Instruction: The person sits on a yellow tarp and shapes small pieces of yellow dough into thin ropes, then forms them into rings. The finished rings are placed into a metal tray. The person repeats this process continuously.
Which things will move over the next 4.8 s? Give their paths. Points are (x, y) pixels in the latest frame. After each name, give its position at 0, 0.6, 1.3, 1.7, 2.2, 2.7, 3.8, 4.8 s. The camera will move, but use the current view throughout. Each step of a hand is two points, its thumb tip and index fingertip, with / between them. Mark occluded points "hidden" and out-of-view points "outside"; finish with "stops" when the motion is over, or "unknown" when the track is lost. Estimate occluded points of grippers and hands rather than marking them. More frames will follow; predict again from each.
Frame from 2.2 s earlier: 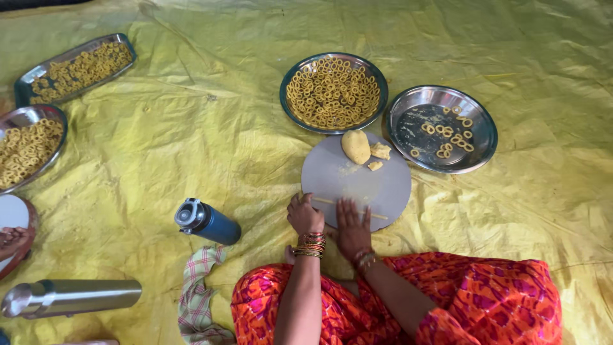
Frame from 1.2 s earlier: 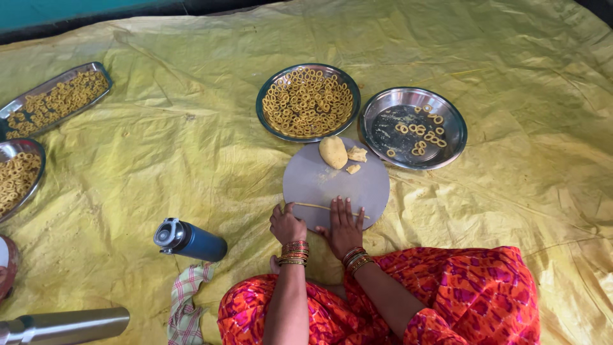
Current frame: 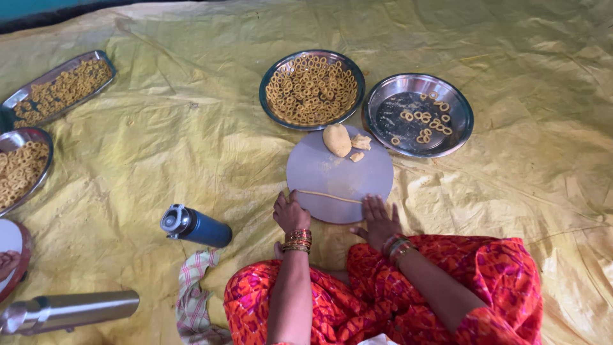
thin yellow dough rope: (335, 197) (340, 194) (339, 199) (348, 196) (347, 193) (346, 193) (343, 191) (340, 195)
left hand: (301, 209)/(293, 191) (306, 209)/(295, 195) (308, 213)/(297, 195) (326, 216)/(322, 193) (319, 218)/(314, 198) stops

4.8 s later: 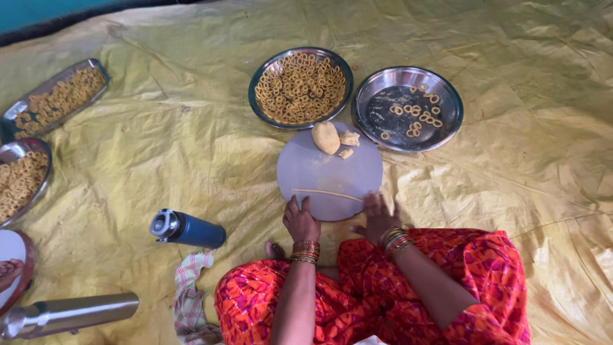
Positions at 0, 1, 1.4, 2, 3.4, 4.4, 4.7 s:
right hand: (350, 225)/(368, 192) (348, 207)/(368, 180) (344, 214)/(364, 185) (342, 219)/(361, 190) (336, 225)/(352, 193) (341, 218)/(364, 186) (341, 231)/(362, 197)

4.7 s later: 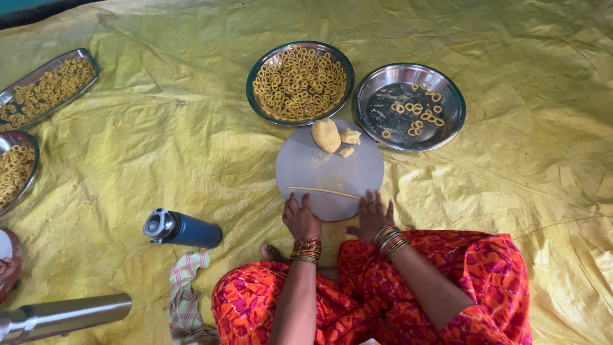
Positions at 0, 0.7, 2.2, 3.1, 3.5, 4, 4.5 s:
thin yellow dough rope: (330, 192) (330, 192) (330, 194) (330, 203) (331, 207) (332, 206) (328, 202)
left hand: (313, 214)/(306, 194) (312, 215)/(306, 194) (323, 218)/(302, 192) (306, 209)/(297, 190) (330, 211)/(316, 193) (337, 219)/(318, 191) (338, 211)/(316, 185)
right hand: (344, 230)/(365, 195) (328, 219)/(342, 184) (325, 218)/(336, 185) (318, 233)/(324, 198) (333, 213)/(340, 186) (343, 207)/(347, 187) (343, 209)/(343, 189)

